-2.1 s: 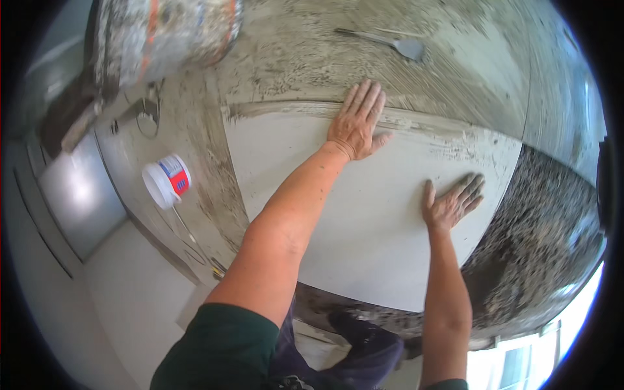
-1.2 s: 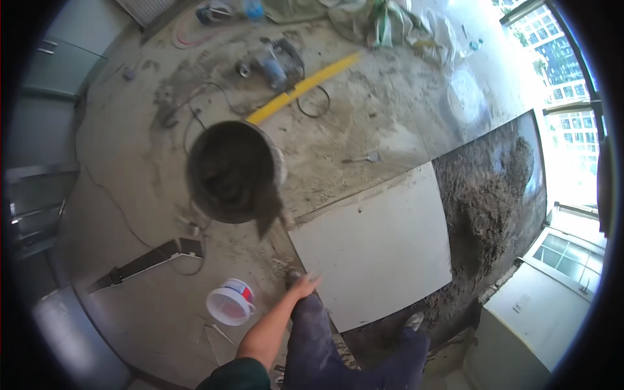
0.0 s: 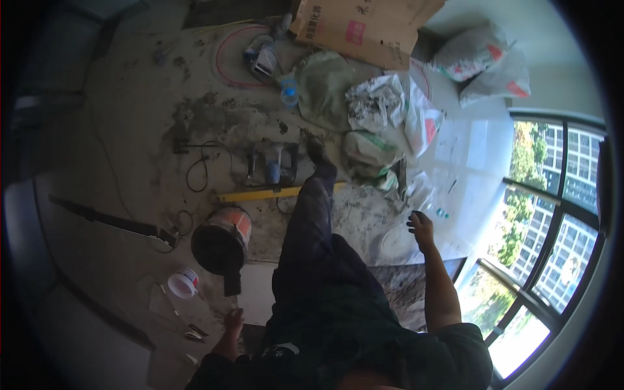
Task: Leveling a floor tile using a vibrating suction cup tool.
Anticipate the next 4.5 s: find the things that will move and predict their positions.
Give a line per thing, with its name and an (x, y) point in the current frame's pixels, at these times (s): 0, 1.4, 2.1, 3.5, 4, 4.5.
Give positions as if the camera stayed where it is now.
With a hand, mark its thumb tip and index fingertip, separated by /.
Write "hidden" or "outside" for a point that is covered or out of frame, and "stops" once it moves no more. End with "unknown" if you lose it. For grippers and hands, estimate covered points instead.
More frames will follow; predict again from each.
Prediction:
gray vibrating suction cup tool: (282, 25) (293, 21) (293, 181) (229, 336) (266, 384) (245, 384)
left hand: (242, 311)/(241, 310) (389, 224)/(390, 220) (341, 112)/(349, 127) (377, 271)/(383, 261) (273, 389)/outside (244, 384)/(255, 383)
right hand: (413, 214)/(410, 212) (291, 6)/(291, 8) (341, 130)/(335, 133) (226, 348)/(226, 333) (262, 378)/(255, 372) (224, 375)/(228, 370)

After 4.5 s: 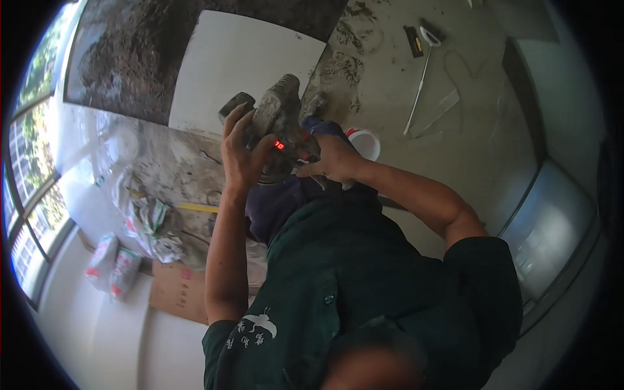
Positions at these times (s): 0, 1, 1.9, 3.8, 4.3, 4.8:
gray vibrating suction cup tool: (276, 125) (331, 47) (237, 60) (228, 82) stops
left hand: (272, 137)/(254, 112) (431, 110)/(419, 111) (253, 119)/(244, 135) (260, 107)/(248, 121) (258, 111)/(247, 124) (266, 110)/(253, 124)
right hand: (302, 176)/(304, 150) (356, 57)/(357, 52) (256, 61)/(257, 57) (232, 74)/(246, 71) (233, 78)/(247, 74) (244, 77)/(252, 75)

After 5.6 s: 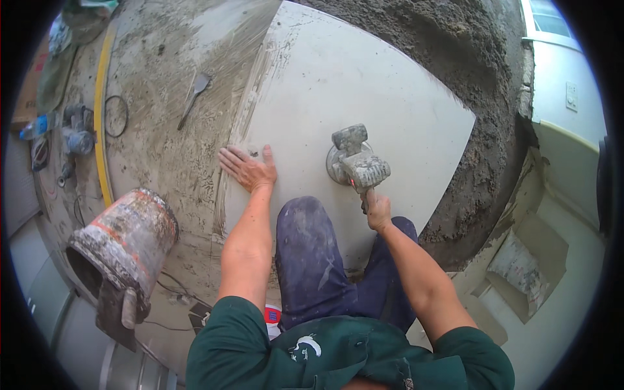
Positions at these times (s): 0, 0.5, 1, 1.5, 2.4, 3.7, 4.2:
gray vibrating suction cup tool: (355, 162) (354, 171) (357, 169) (370, 167) (370, 169) (347, 165) (351, 167)
left hand: (268, 145)/(226, 145) (267, 152)/(227, 150) (269, 149)/(226, 149) (276, 148)/(231, 147) (276, 149)/(232, 147) (318, 125)/(290, 105) (363, 131)/(344, 130)
right hand: (363, 195)/(363, 201) (362, 201)/(360, 205) (363, 202)/(362, 208) (373, 204)/(370, 203) (372, 201)/(374, 205) (356, 193)/(360, 201) (353, 195)/(355, 202)

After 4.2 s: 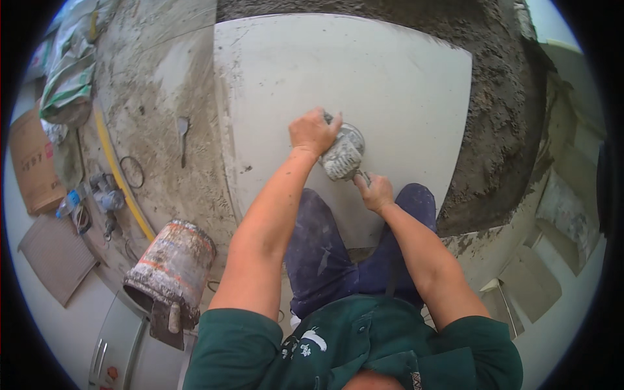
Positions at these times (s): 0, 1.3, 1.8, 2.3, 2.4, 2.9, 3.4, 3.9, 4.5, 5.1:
gray vibrating suction cup tool: (341, 151) (339, 152) (338, 103) (334, 66) (334, 66) (334, 62) (332, 65) (345, 64) stops
left hand: (338, 114)/(321, 119) (336, 119)/(319, 120) (344, 68)/(325, 66) (334, 27)/(313, 27) (334, 28)/(312, 28) (308, 115)/(282, 92) (306, 121)/(279, 99) (315, 119)/(291, 95) stops
right hand: (354, 177)/(361, 182) (350, 191)/(355, 181) (343, 152)/(348, 146) (352, 107)/(357, 106) (347, 109)/(358, 109) (352, 83)/(359, 102) (351, 84)/(361, 107) (362, 90)/(369, 107) (364, 84)/(369, 103) (365, 81)/(367, 103)

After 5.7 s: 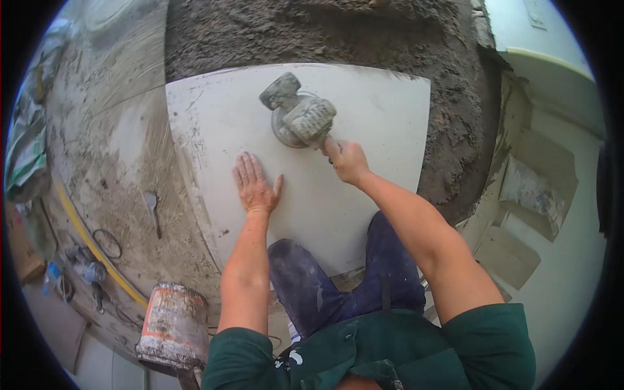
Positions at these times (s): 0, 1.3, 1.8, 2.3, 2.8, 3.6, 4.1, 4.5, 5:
gray vibrating suction cup tool: (303, 117) (322, 174) (271, 222) (267, 231) (264, 231) (263, 224) (266, 227) stops
left hand: (282, 175)/(252, 155) (267, 212)/(235, 202) (247, 235)/(245, 236) (252, 246)/(253, 248) (249, 243)/(249, 243) (262, 235)/(259, 237) (251, 240)/(247, 236) (250, 247)/(247, 244) (251, 246)/(249, 243)
right hand: (324, 144)/(328, 156) (343, 210)/(340, 205) (296, 198)/(287, 194) (279, 204)/(276, 197) (271, 226)/(269, 193) stops

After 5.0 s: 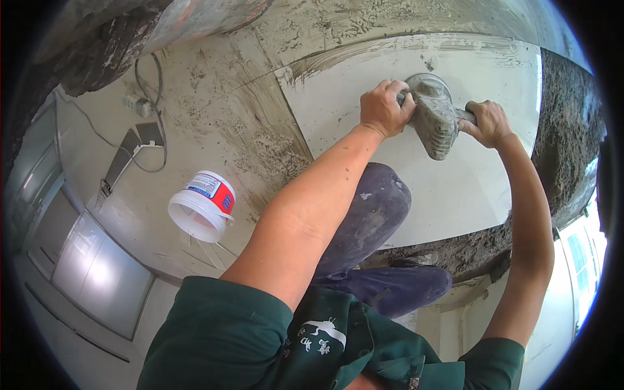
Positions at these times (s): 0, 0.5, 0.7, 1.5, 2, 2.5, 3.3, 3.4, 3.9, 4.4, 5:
gray vibrating suction cup tool: (432, 114) (432, 113) (431, 112) (426, 111) (421, 109) (419, 100) (357, 128) (343, 129) stops
left hand: (408, 95)/(405, 90) (410, 95)/(405, 88) (408, 95)/(403, 88) (402, 94)/(399, 87) (397, 94)/(393, 86) (393, 84)/(387, 75) (360, 104)/(349, 80) (345, 103)/(334, 82) (352, 105)/(343, 87) (351, 106)/(339, 87) (351, 111)/(335, 85)
right hand: (452, 124)/(477, 122) (453, 125)/(476, 120) (451, 125)/(474, 120) (447, 125)/(472, 123) (443, 125)/(467, 122) (453, 126)/(461, 116) (367, 171)/(372, 161) (349, 173)/(358, 164) (360, 161)/(363, 166) (358, 161)/(363, 169) (353, 161)/(364, 168)

